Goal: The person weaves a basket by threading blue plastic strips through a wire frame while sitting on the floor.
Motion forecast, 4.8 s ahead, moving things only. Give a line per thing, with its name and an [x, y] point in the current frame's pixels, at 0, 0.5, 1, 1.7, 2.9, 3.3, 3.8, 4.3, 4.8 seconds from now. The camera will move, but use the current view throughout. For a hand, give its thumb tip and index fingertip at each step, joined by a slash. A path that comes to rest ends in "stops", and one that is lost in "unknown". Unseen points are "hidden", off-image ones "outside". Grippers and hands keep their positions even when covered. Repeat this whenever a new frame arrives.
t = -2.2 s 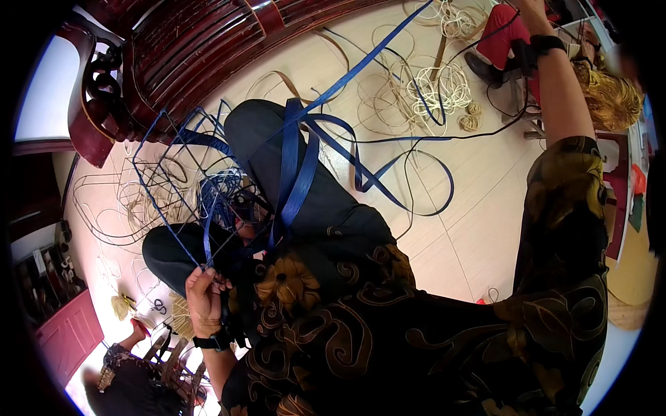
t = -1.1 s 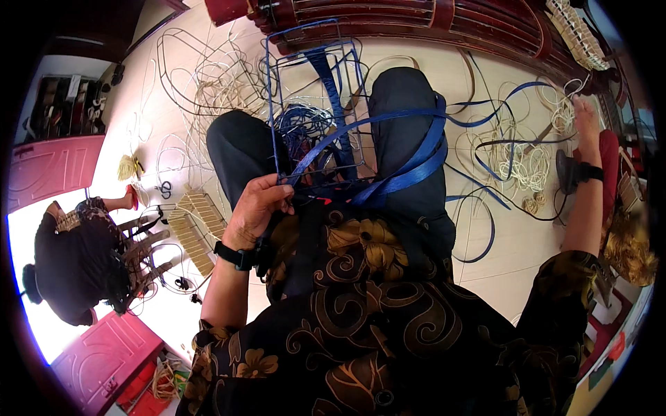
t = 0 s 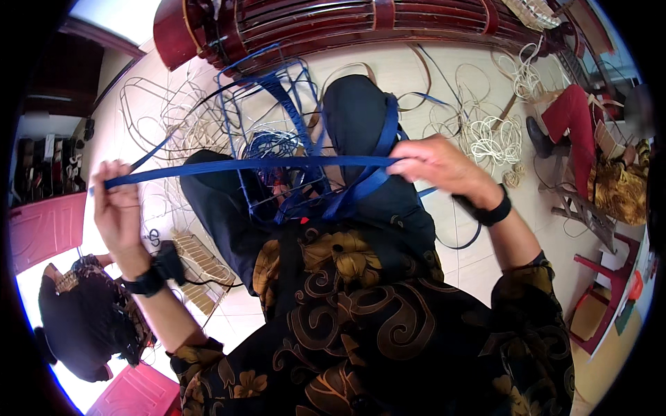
long blue plastic strip: [255, 163] [158, 61] [429, 76] outside [355, 128] [310, 155] [306, 136] [298, 152] [293, 156]
left hand: [94, 183]/[103, 165] [56, 94]/[74, 60] [396, 137]/[393, 128] outside [222, 234]/[234, 239] [276, 231]/[287, 240] [290, 236]/[303, 238] [298, 232]/[308, 237] [299, 234]/[301, 240]
right hand: [398, 168]/[401, 171] [483, 123]/[475, 135] [377, 149]/[364, 163] [443, 193]/[444, 203] [555, 38]/[539, 26] [362, 104]/[356, 104] [288, 202]/[284, 207] [291, 205]/[286, 205] [291, 198]/[288, 197]

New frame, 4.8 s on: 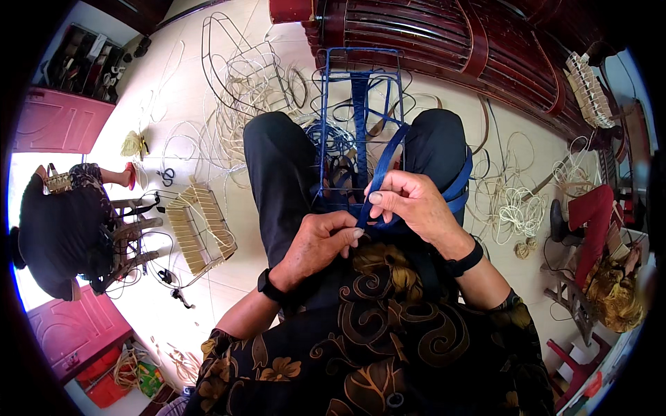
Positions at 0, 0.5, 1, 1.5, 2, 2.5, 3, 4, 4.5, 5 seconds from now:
long blue plastic strip: [386, 158] [401, 124] [360, 129] [362, 125] [360, 125] [361, 128] [361, 128] [359, 127] stops
left hand: [359, 232]/[357, 238] [314, 192]/[315, 177] [333, 198]/[338, 186] [330, 209]/[336, 200] [335, 207]/[338, 199] [336, 195]/[336, 193] [336, 187]/[333, 190] [330, 187]/[335, 189] stops
right hand: [373, 196]/[367, 194] [392, 136]/[391, 143] [343, 158]/[346, 162] [338, 165]/[341, 167] [337, 168]/[342, 170] [338, 169]/[341, 168] [335, 168]/[344, 172] [332, 168]/[337, 170] [333, 160]/[337, 167] [333, 160]/[336, 166]

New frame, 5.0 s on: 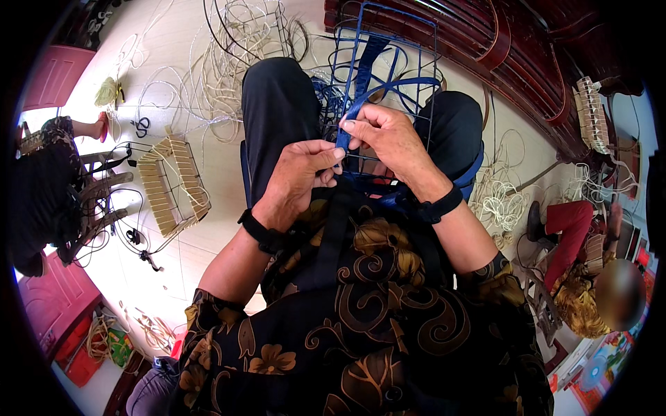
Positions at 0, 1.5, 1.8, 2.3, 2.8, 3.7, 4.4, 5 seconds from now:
long blue plastic strip: [380, 88] [382, 92] [381, 90] [390, 97] [408, 101] [390, 99] [394, 153] [394, 176]
left hand: [340, 149]/[342, 154] [340, 151]/[341, 154] [340, 150]/[343, 154] [338, 150]/[342, 150] [333, 156]/[341, 150] [333, 158]/[336, 147] [341, 163]/[342, 163] [337, 164]/[342, 162]
right hand: [348, 124]/[348, 131] [347, 126]/[352, 135] [347, 125]/[343, 126] [359, 135]/[351, 133] [369, 126]/[362, 125] [347, 121]/[350, 126] [358, 153]/[354, 144] [349, 177]/[343, 164]

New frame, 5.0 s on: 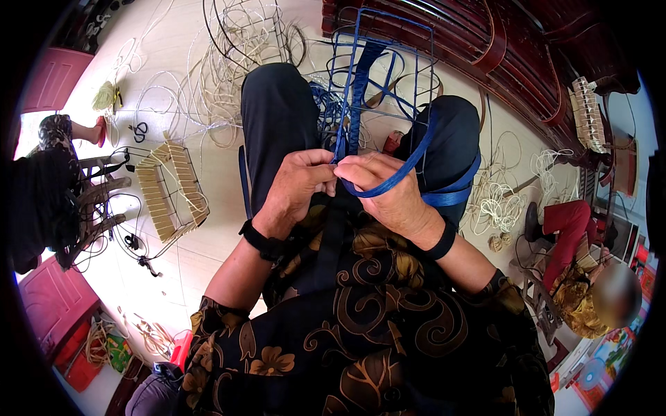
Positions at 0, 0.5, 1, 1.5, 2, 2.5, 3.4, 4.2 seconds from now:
long blue plastic strip: [393, 180] [395, 180] [391, 121] [391, 111] [390, 118] [395, 168] [390, 119] [387, 106]
left hand: [337, 169]/[341, 167] [334, 169]/[340, 163] [337, 166]/[342, 160] [344, 158]/[345, 162] [340, 161]/[342, 156] [338, 162]/[342, 156] [341, 157]/[345, 158] [343, 156]/[343, 155]
right hand: [349, 181]/[343, 169] [350, 179]/[344, 167] [355, 136]/[349, 136] [347, 134]/[350, 139] [348, 142]/[354, 143] [357, 168]/[358, 162] [347, 135]/[346, 134] [346, 130]/[348, 137]

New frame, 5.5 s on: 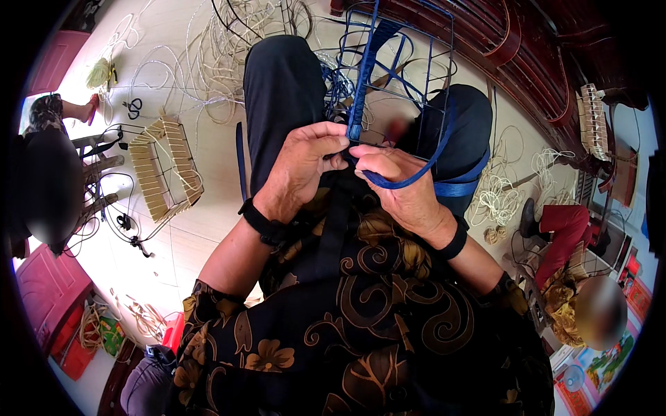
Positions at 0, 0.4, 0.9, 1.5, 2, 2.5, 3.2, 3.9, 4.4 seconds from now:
long blue plastic strip: [404, 183] [405, 185] [410, 107] [408, 101] [409, 95] [408, 93] [409, 89] [408, 103] [404, 170]
left hand: [339, 137]/[348, 131] [338, 137]/[348, 131] [348, 139]/[353, 134] [353, 142]/[356, 135] [345, 147]/[352, 135] [351, 146]/[353, 139] [356, 140]/[355, 140] [349, 142]/[352, 141] [349, 131]/[355, 140]
right hand: [360, 175]/[362, 161] [359, 177]/[361, 165] [370, 113]/[370, 112] [359, 129]/[372, 135] [361, 125]/[373, 133] [356, 123]/[373, 129] [359, 122]/[376, 129] [361, 130]/[374, 135] [363, 152]/[366, 147]

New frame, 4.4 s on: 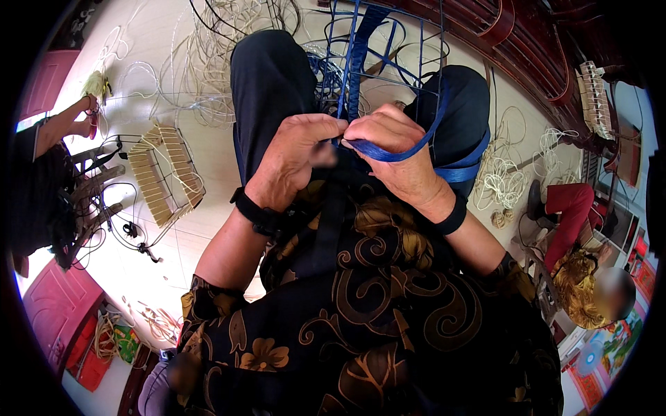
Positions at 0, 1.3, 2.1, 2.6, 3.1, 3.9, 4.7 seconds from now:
long blue plastic strip: [398, 157] [396, 71] stops
right hand: [353, 141]/[355, 136] [339, 114]/[357, 124] stops

